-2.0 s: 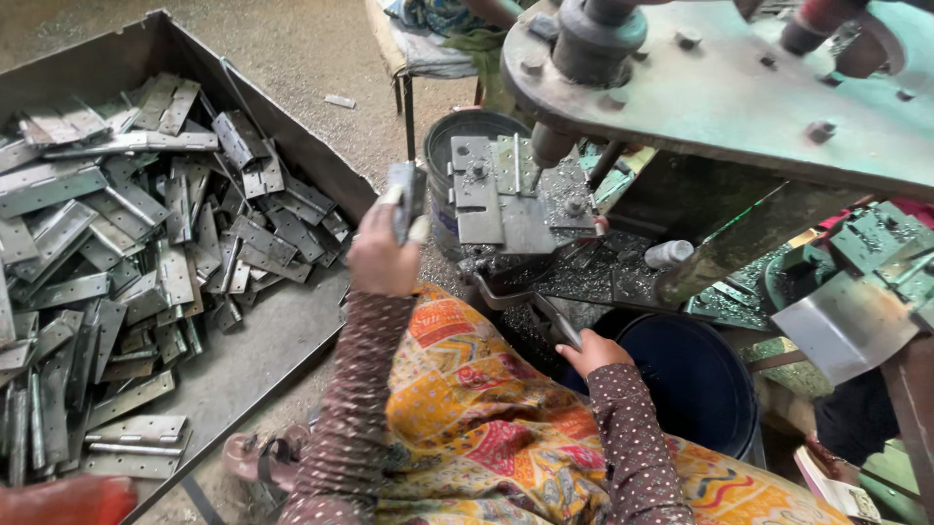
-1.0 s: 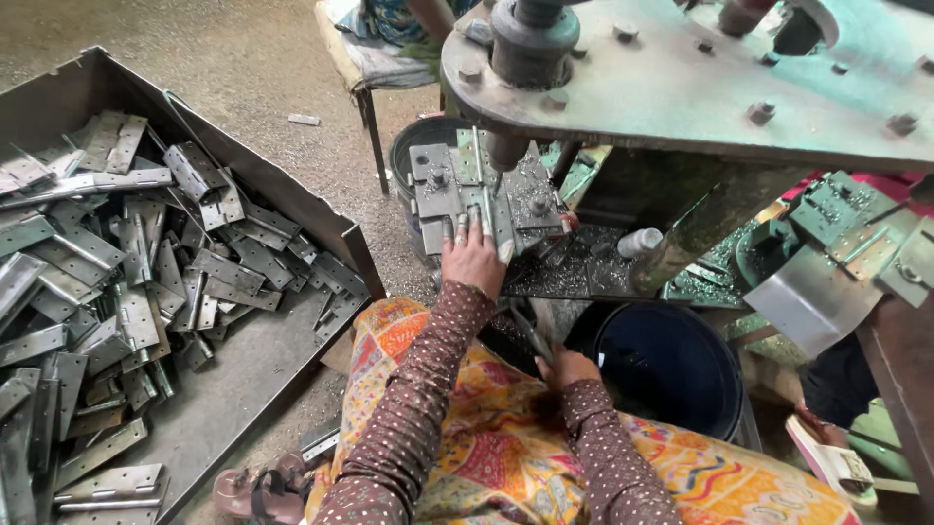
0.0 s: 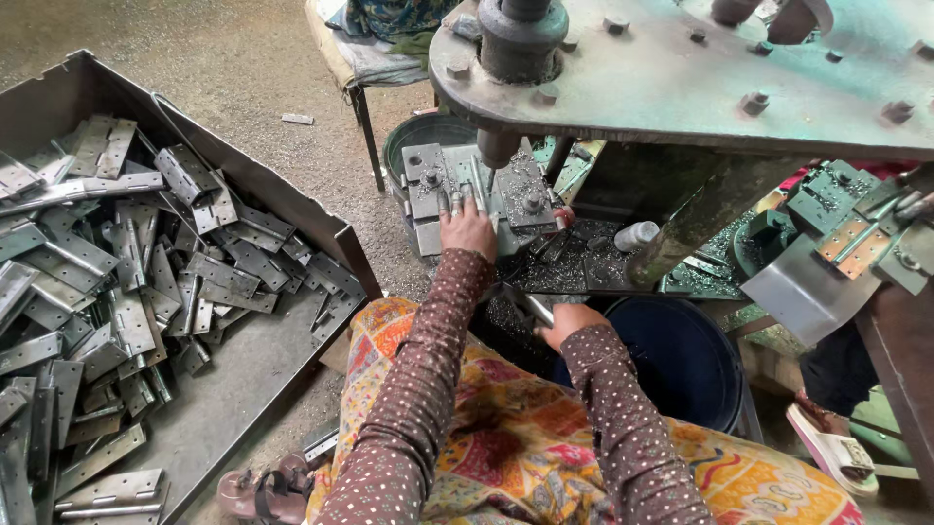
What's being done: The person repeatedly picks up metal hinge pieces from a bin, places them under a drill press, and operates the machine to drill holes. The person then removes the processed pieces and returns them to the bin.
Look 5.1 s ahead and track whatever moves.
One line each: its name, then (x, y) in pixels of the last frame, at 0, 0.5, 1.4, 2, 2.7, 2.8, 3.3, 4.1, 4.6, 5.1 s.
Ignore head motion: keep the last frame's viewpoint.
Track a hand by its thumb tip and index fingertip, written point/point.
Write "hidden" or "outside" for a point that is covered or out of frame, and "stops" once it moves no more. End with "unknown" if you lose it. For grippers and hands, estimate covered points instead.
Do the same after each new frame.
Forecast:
metal drill press lever: (530, 305) (530, 324) (528, 306) (526, 299) (531, 304) (530, 303) (525, 331) (521, 315) (525, 325) (529, 300)
steel hinge: (476, 184) (476, 183) (479, 211) (471, 191) (454, 207) (461, 222) (476, 214) (469, 191) (471, 194) (474, 180)
left hand: (483, 236)/(478, 214) (482, 231)/(476, 219) (490, 257)/(485, 239) (463, 196)/(454, 183) (460, 238)/(429, 210) (476, 255)/(456, 225) (486, 253)/(475, 234) (477, 228)/(469, 212) (478, 229)/(470, 221) (487, 224)/(477, 222)
right hand: (544, 341)/(561, 335) (537, 354)/(555, 351) (534, 330)/(559, 324) (531, 325)/(555, 322) (536, 331)/(558, 327) (534, 331)/(558, 323) (535, 355)/(554, 348) (535, 346)/(554, 340) (533, 349)/(548, 342) (541, 339)/(562, 338)

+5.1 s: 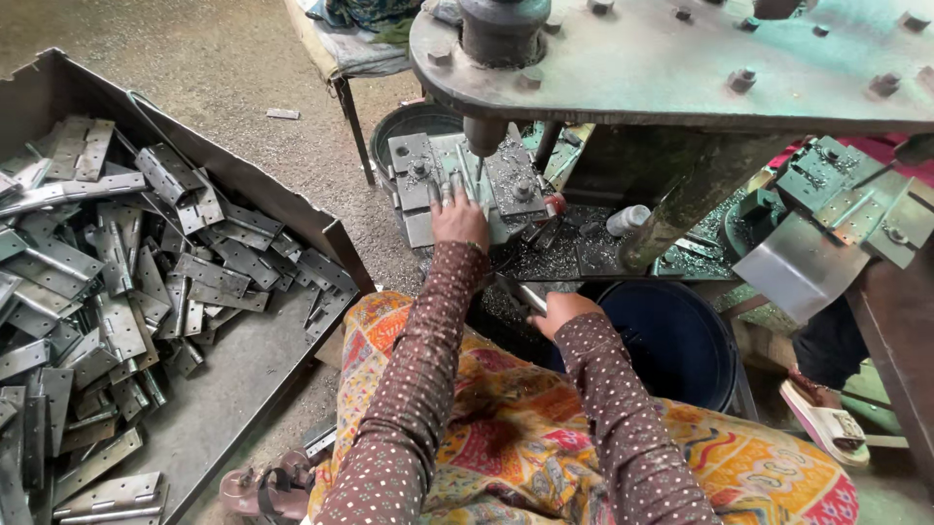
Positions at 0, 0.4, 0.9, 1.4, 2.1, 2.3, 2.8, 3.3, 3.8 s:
metal drill press lever: (524, 293) (522, 317) (523, 324) (534, 308) stops
steel hinge: hidden hidden hidden hidden (219, 287) (271, 327) (275, 343) (263, 342) (272, 344)
left hand: (479, 218)/(469, 216) (474, 223)/(467, 220) (465, 212)/(462, 206) (345, 257)/(329, 243) (258, 301)/(240, 284) (274, 360)/(258, 348) (268, 367)/(261, 353) (250, 366)/(245, 351) (258, 351)/(253, 340)

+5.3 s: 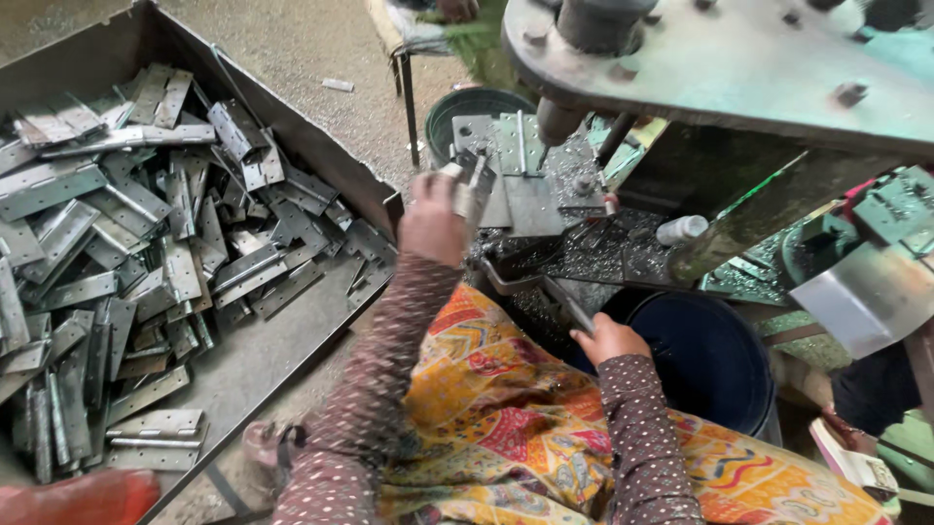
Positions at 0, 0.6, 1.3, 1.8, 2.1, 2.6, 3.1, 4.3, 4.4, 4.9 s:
steel hinge: (520, 144) (520, 144) (518, 117) (511, 112) (511, 109) hidden hidden hidden hidden hidden
steel hinge: (473, 187) (523, 199) (523, 173) (521, 170) (520, 163) (520, 163) (519, 159) (517, 134) (518, 145) (546, 239)
left hand: (469, 202)/(444, 188) (534, 234)/(523, 216) (525, 205)/(519, 186) (523, 213)/(517, 200) (520, 205)/(517, 192) (521, 213)/(514, 208) (516, 212)/(512, 201) (511, 184)/(507, 186) (514, 184)/(507, 183) (541, 261)/(542, 243)
right hand: (575, 334)/(597, 335) (567, 338)/(589, 337) (565, 329)/(588, 330) (573, 323)/(594, 322) (569, 337)/(588, 337) (564, 334)/(586, 334) (566, 318)/(587, 316) (560, 338)/(575, 335) (564, 332)/(585, 335) (603, 279)/(620, 280)

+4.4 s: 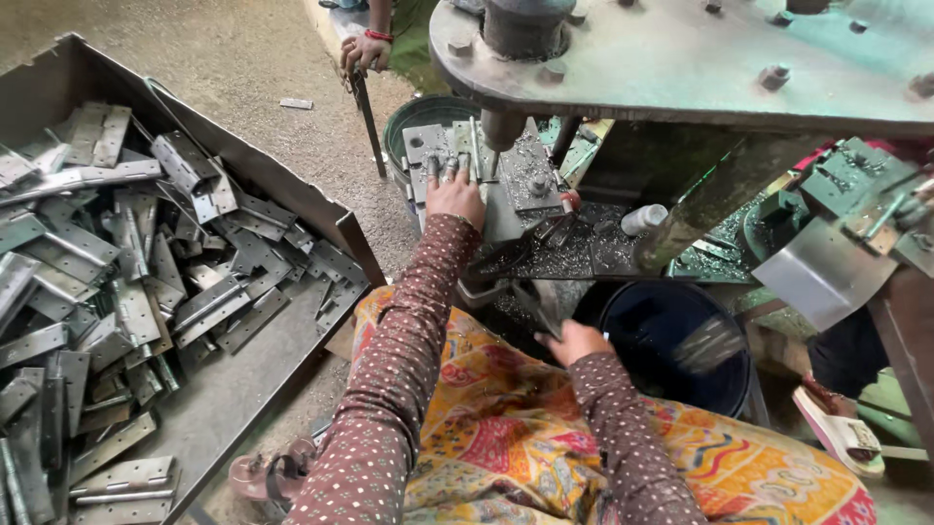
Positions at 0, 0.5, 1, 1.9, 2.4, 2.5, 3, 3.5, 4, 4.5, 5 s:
steel hinge: (473, 150) (508, 246) (464, 168) (484, 199) (483, 203) (482, 193) (477, 183) (479, 165) (467, 157) stops
left hand: (473, 190)/(467, 189) (504, 268)/(504, 250) (465, 189)/(448, 185) (496, 234)/(478, 210) (486, 235)/(481, 215) (486, 229)/(481, 210) (491, 217)/(480, 201) (489, 209)/(478, 196) (473, 208)/(468, 202) (435, 238)/(432, 226) (244, 323)/(210, 300)
right hand: (541, 334)/(563, 334) (569, 280)/(587, 278) (566, 281)/(586, 283) (544, 330)/(561, 318) (548, 336)/(560, 322) (554, 328)/(568, 317) (539, 341)/(557, 336) (539, 341)/(556, 334) (539, 336)/(555, 329) (551, 344)/(576, 343) (551, 336)/(576, 335)

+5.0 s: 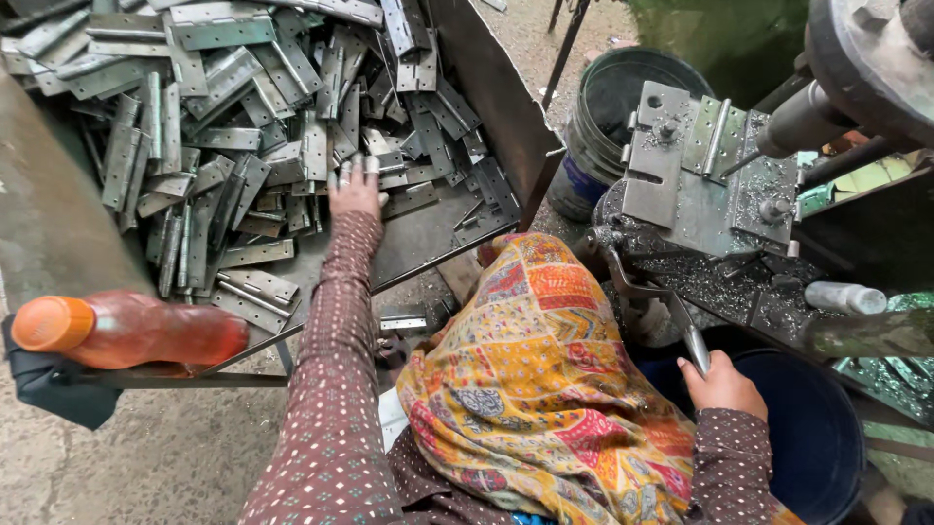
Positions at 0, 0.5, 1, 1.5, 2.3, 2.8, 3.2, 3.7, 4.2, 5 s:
metal drill press lever: (684, 321) (691, 333) (678, 329) (691, 326) (690, 315) (660, 329) (688, 308) (672, 329) (669, 320) (665, 327)
steel hinge: (715, 139) (715, 139) (715, 139) (715, 139) (715, 139) (736, 120) (728, 96) hidden hidden hidden
steel hinge: (374, 174) (388, 177) (551, 164) (706, 216) (726, 207) (735, 199) (732, 167) (726, 180) (733, 156) (741, 160)
left hand: (387, 197)/(370, 161) (381, 192)/(372, 189) (520, 191)/(509, 173) (675, 258)/(648, 217) (687, 248)/(666, 228) (681, 242)/(675, 218) (684, 211)/(672, 202) (686, 217)/(680, 203) (694, 207)/(692, 186) (691, 205)/(683, 196)
right hand: (683, 363)/(708, 374) (686, 364)/(710, 374) (677, 367)/(701, 374) (685, 359)/(708, 365) (685, 351)/(705, 358) (649, 363)/(669, 365) (680, 346)/(701, 355) (671, 356)/(691, 356) (668, 357)/(688, 361) (657, 355)/(676, 355)

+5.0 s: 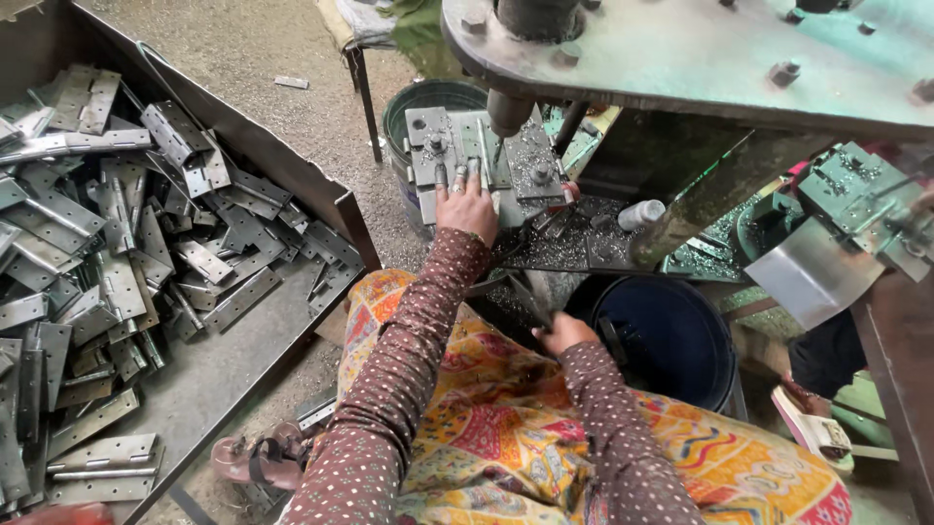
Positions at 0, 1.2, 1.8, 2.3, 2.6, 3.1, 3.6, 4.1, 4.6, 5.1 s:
steel hinge: (482, 153) (497, 219) (461, 152) (450, 204) (492, 208) (491, 185) (482, 172) (480, 175) (479, 172) (485, 145)
left hand: (485, 198)/(480, 193) (502, 254)/(499, 242) (477, 163)/(462, 163) (454, 212)/(414, 190) (501, 238)/(485, 208) (505, 228)/(483, 203) (485, 206)/(477, 187) (485, 218)/(475, 206) (485, 212)/(477, 201) (487, 204)/(483, 192)
right hand: (531, 329)/(549, 321) (557, 278)/(577, 270) (554, 280)/(574, 276) (556, 283)/(571, 284) (556, 285)/(571, 287) (531, 331)/(549, 322) (540, 324)/(557, 317) (542, 319)/(560, 316) (535, 335)/(551, 326) (538, 328)/(556, 326)

